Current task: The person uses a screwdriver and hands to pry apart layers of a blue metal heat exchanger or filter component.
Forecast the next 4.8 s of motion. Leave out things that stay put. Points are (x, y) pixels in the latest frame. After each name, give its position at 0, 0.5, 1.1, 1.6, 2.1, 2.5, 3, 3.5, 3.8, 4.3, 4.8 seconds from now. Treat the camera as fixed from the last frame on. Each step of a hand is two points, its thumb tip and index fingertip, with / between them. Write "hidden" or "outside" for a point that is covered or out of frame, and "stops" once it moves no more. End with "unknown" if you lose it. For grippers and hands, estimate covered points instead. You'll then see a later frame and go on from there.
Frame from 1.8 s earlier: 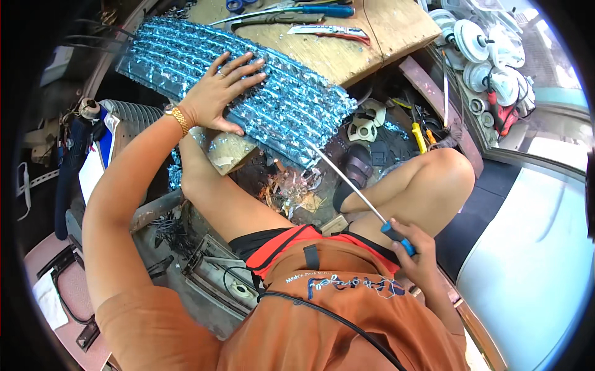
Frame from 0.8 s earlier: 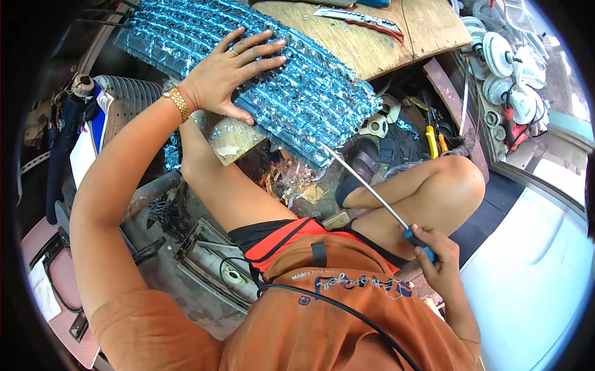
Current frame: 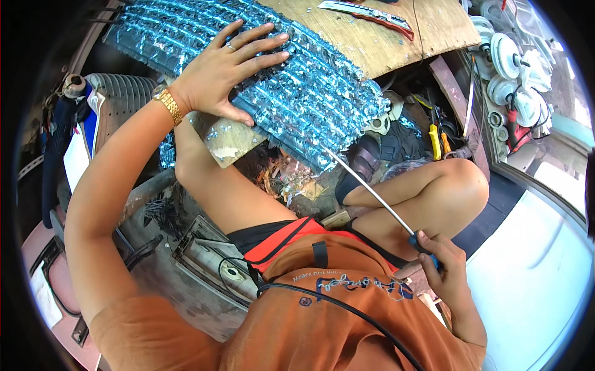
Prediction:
long blue-handled screwdriver: (385, 206) (379, 200) (390, 217) (387, 220) (387, 221) (382, 222) (381, 219) (375, 214) (375, 211) (375, 205) (375, 199)
right hand: (422, 257)/(418, 235) (410, 251)/(409, 232) (420, 265)/(420, 245) (412, 269)/(413, 247) (413, 269)/(415, 249) (410, 270)/(412, 248) (411, 264)/(412, 246) (404, 264)/(405, 247) (409, 260)/(408, 241) (407, 262)/(407, 239) (402, 256)/(400, 231)

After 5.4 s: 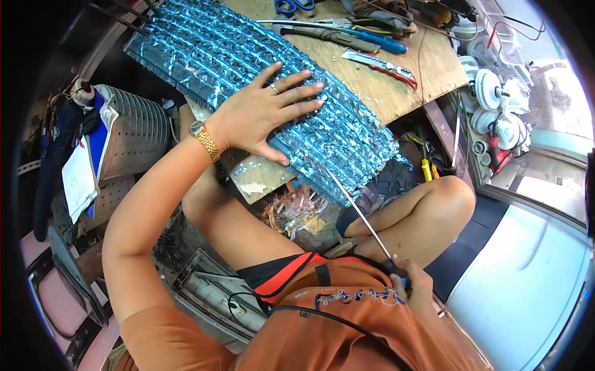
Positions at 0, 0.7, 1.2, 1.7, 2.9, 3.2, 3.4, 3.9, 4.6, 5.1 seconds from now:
blue finned heat exchanger coil: (274, 93) (274, 91) (276, 90) (276, 89) (263, 85) (270, 105) (262, 109) (257, 110) (250, 104) (253, 105)
long blue-handled screwdriver: (369, 228) (381, 233) (378, 237) (374, 227) (355, 201) (361, 206) (357, 208) (342, 192) (333, 192) (343, 193)
left hand: (290, 168)/(322, 102) (317, 164)/(308, 93) (323, 167)/(309, 92) (319, 165)/(309, 91) (231, 82)/(215, 86) (225, 115)/(180, 110) (228, 114)/(208, 93) (245, 98)/(245, 66) (255, 103)/(250, 65) (261, 99)/(257, 60)
right hand: (394, 277)/(395, 259) (399, 274)/(401, 251) (401, 272)/(394, 248) (398, 268)/(395, 245) (378, 251)/(385, 221) (384, 257)/(388, 226) (387, 253)/(387, 225) (389, 240)/(379, 209) (375, 245)/(367, 211) (395, 246)/(383, 215)

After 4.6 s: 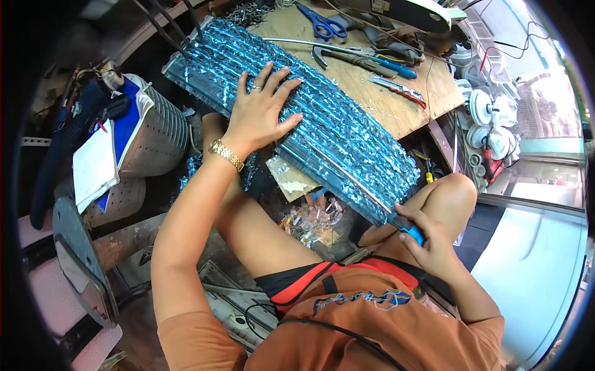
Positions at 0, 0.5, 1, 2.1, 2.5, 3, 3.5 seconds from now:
blue finned heat exchanger coil: (296, 115) (297, 116) (300, 114) (306, 122) (307, 124) (311, 126) (312, 127)
long blue-handled screwdriver: (370, 194) (379, 194) (375, 193) (384, 213) (376, 219) (389, 226) (381, 221)
right hand: (406, 237)/(400, 207) (423, 235)/(413, 209) (418, 236)/(410, 210) (421, 258)/(413, 231) (411, 264)/(405, 239) (420, 266)/(416, 246) (410, 262)/(406, 244)

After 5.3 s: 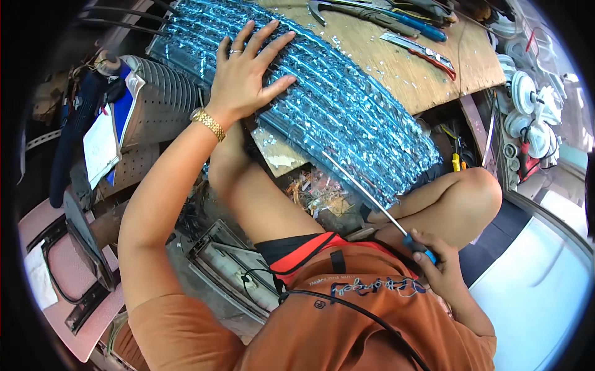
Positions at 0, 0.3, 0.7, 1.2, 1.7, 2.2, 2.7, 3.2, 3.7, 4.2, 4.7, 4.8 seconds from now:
blue finned heat exchanger coil: (305, 89) (302, 91) (305, 97) (301, 90) (302, 89) (300, 87) (298, 86) stops
long blue-handled screwdriver: (381, 208) (385, 221) (384, 218) (377, 212) (375, 201) (372, 197) (369, 195) (370, 197) (383, 208) (369, 190) (378, 192) (380, 194)
right hand: (415, 257)/(412, 239) (412, 268)/(413, 250) (413, 265)/(413, 249) (406, 261)/(404, 243) (412, 247)/(407, 229) (404, 246)/(401, 227) (407, 244)/(403, 228) (402, 248)/(400, 228) (415, 258)/(414, 241) (404, 248)/(403, 219) (403, 248)/(408, 218) (404, 248)/(409, 217)

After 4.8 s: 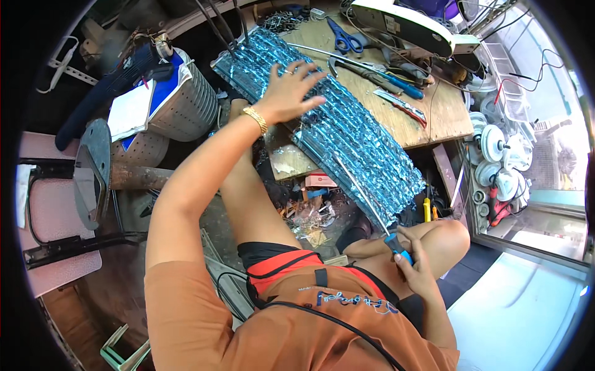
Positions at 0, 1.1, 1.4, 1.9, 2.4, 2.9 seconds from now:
long blue-handled screwdriver: (375, 212) (361, 200) (355, 200) (367, 211) (360, 204) (362, 216)
right hand: (394, 257)/(398, 232) (395, 240)/(386, 221) (391, 241)/(381, 223) (396, 249)/(388, 231) (394, 244)/(383, 225) (388, 255)/(382, 235)

